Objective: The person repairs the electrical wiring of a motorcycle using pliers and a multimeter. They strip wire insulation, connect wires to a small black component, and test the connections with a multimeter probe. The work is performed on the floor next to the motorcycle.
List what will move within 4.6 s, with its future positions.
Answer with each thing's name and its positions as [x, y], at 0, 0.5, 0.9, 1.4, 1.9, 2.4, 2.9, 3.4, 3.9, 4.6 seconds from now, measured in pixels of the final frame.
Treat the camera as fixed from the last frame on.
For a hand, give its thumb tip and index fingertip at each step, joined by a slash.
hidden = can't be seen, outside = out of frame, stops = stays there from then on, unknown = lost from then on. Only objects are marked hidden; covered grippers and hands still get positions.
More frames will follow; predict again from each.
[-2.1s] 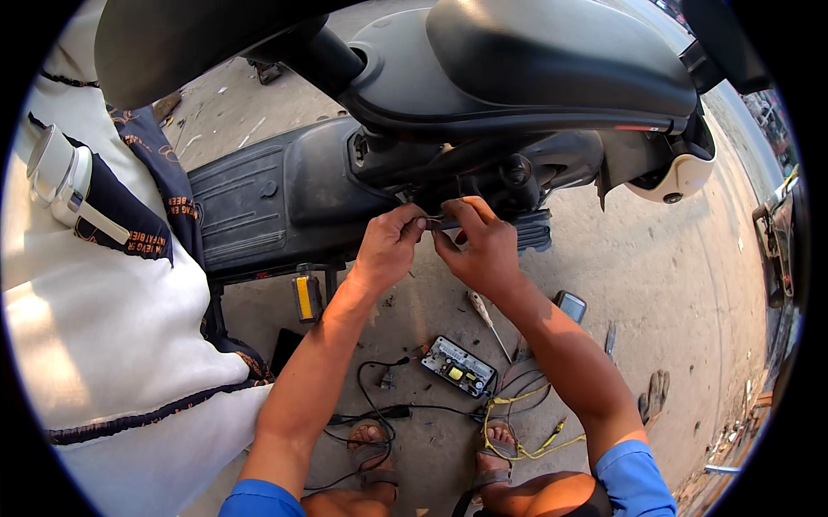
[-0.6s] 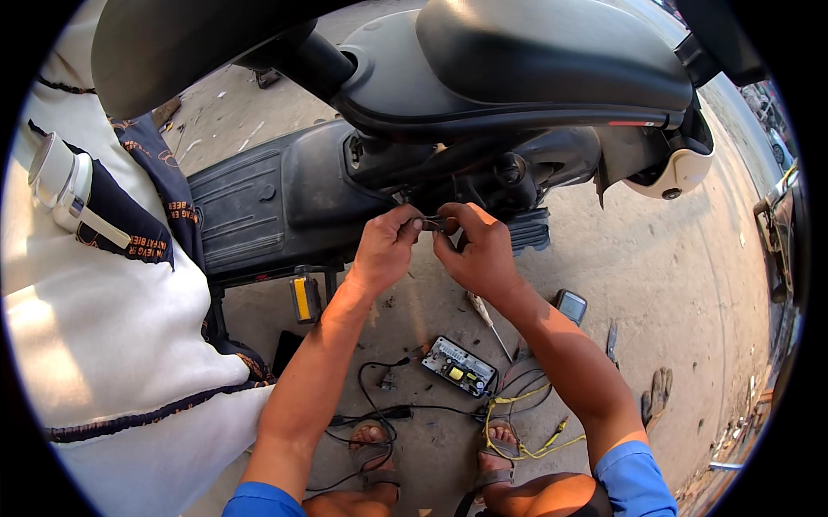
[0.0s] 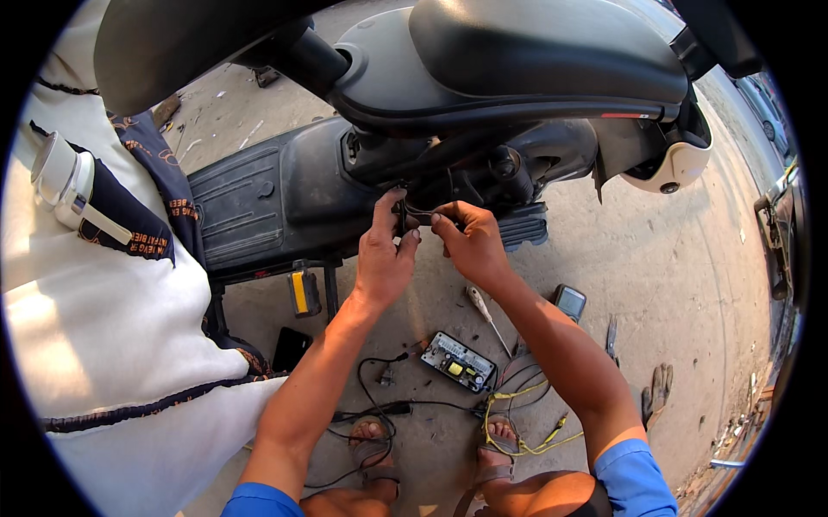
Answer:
left hand: [412, 232]/[401, 196] [406, 261]/[388, 230] [392, 323]/[388, 313] [385, 361]/[381, 355] [376, 372]/[373, 367] [362, 376]/[361, 372] [344, 381]/[341, 376] [340, 399]/[337, 393] [375, 399]/[371, 393] [381, 398]/[377, 393]
right hand: [435, 218]/[434, 221] [482, 235]/[479, 255] [487, 302]/[482, 305] [522, 353]/[524, 354] [497, 414]/[500, 412] [469, 450]/[475, 445] [466, 460]/[470, 457] [475, 443]/[481, 439] [512, 366]/[519, 370] [518, 366]/[519, 373]

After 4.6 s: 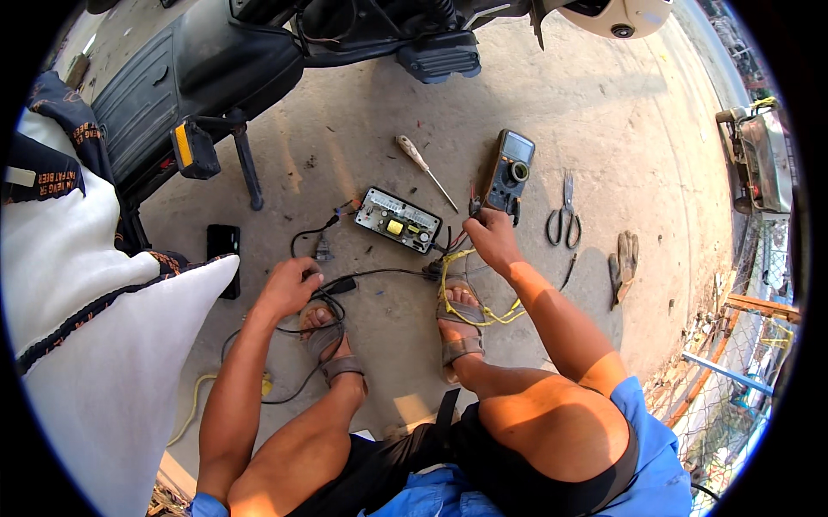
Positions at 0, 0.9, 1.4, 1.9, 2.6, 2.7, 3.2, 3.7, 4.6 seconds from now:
black charging socket with red and black wires: [433, 270] [468, 203] [407, 255] [383, 253] [380, 242] [380, 242] [374, 242] [369, 243] [360, 240]
left hand: [321, 278]/[316, 274] [346, 269]/[342, 265] [410, 271]/[412, 232] [379, 265]/[393, 241] [370, 251]/[381, 229] [367, 248]/[380, 225] [357, 245]/[374, 223] [353, 246]/[372, 223] [344, 244]/[363, 221]
right hand: [467, 222]/[471, 230] [541, 166]/[535, 179] [494, 168]/[491, 182] [474, 172]/[468, 181] [477, 162]/[465, 162] [480, 161]/[469, 161] [480, 160]/[472, 169] [478, 160]/[471, 173] [468, 158]/[458, 162]

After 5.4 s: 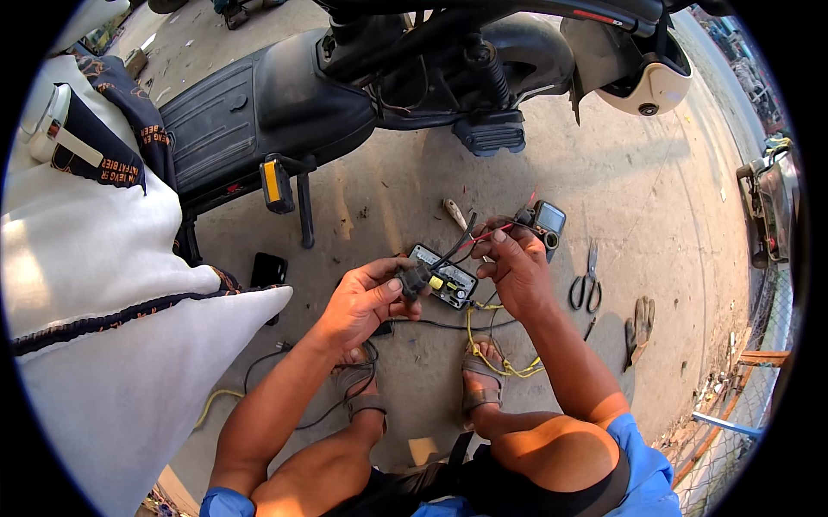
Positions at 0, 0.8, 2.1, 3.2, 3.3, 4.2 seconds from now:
black charging socket with red and black wires: [414, 280] [429, 285] [431, 286] [425, 278] [419, 276] [414, 279]
left hand: [398, 280]/[414, 264] [415, 290]/[421, 275] [413, 281]/[419, 273] [410, 279]/[411, 268] [408, 276]/[408, 264] [402, 287]/[400, 268]
right hand: [496, 235]/[489, 223] [442, 283]/[437, 266] [451, 271]/[438, 267] [442, 269]/[432, 249] [437, 266]/[428, 245] [426, 270]/[420, 257]

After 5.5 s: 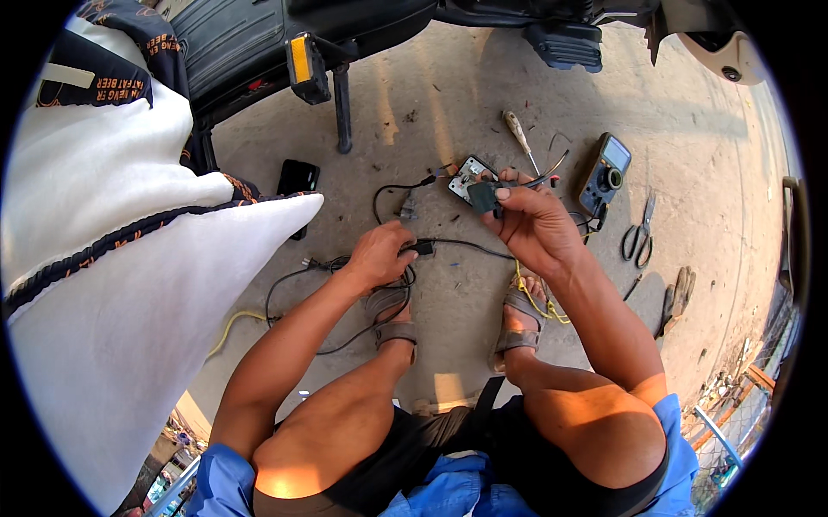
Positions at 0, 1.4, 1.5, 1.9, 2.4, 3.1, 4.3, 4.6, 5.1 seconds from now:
black charger plug with cable: [420, 247] [408, 227] [412, 226] [430, 226] [430, 228] [415, 221] [415, 226] [414, 225] [430, 231]
left hand: [413, 258]/[408, 245] [405, 238]/[415, 216] [408, 239]/[419, 214] [425, 243]/[435, 213] [425, 242]/[439, 219] [409, 232]/[438, 210] [409, 234]/[435, 218] [410, 236]/[435, 216] [434, 248]/[451, 217]

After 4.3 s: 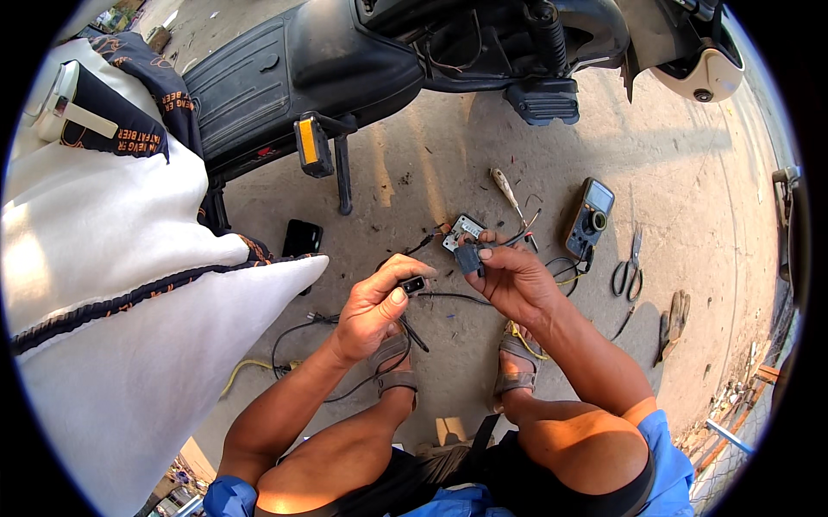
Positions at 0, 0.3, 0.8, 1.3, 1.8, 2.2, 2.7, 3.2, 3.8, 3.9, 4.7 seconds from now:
black charging socket with red and black wires: [470, 257] [469, 257] [466, 258] [463, 259] [459, 264] [459, 265] [453, 272] stops
left hand: [406, 292]/[429, 276] [407, 293]/[429, 274] [428, 304]/[442, 276] [424, 301]/[437, 276] [418, 298]/[434, 276] [413, 291]/[435, 282] [413, 282]/[433, 286] [411, 282]/[432, 293] [413, 288]/[438, 286] stops
right hand: [485, 251]/[482, 237] [484, 252]/[481, 237] [482, 252]/[479, 237] [479, 254]/[479, 233] [474, 260]/[482, 240] [473, 263]/[484, 240] [468, 269]/[481, 247] [474, 266]/[484, 244] stops

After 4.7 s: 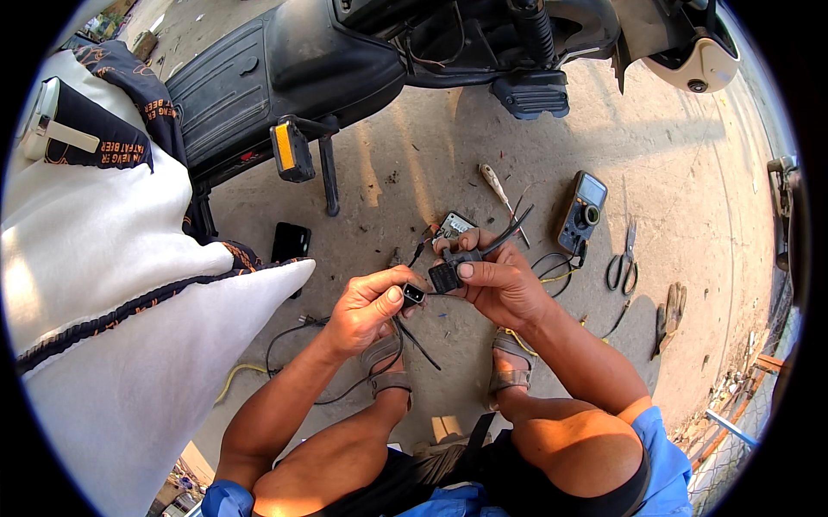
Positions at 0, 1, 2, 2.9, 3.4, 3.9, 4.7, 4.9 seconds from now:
black charging socket with red and black wires: [446, 275] [440, 279] [439, 281] [437, 285] [422, 281] [399, 262] [395, 280] [396, 281]
black charger plug with cable: [413, 295] [414, 294] [412, 294] [431, 296] hidden hidden hidden hidden
left hand: [398, 289]/[426, 285] [401, 291]/[420, 287] [403, 293]/[417, 295] [446, 312]/[450, 295] [407, 194]/[435, 182] [370, 155]/[405, 139] [331, 116]/[374, 104] [324, 111]/[372, 98]
right hand: [463, 268]/[469, 246] [457, 274]/[463, 249] [456, 279]/[460, 253] [441, 278]/[444, 262] [425, 310]/[418, 300] [401, 285]/[406, 275] [397, 290]/[389, 277] [402, 285]/[386, 273]

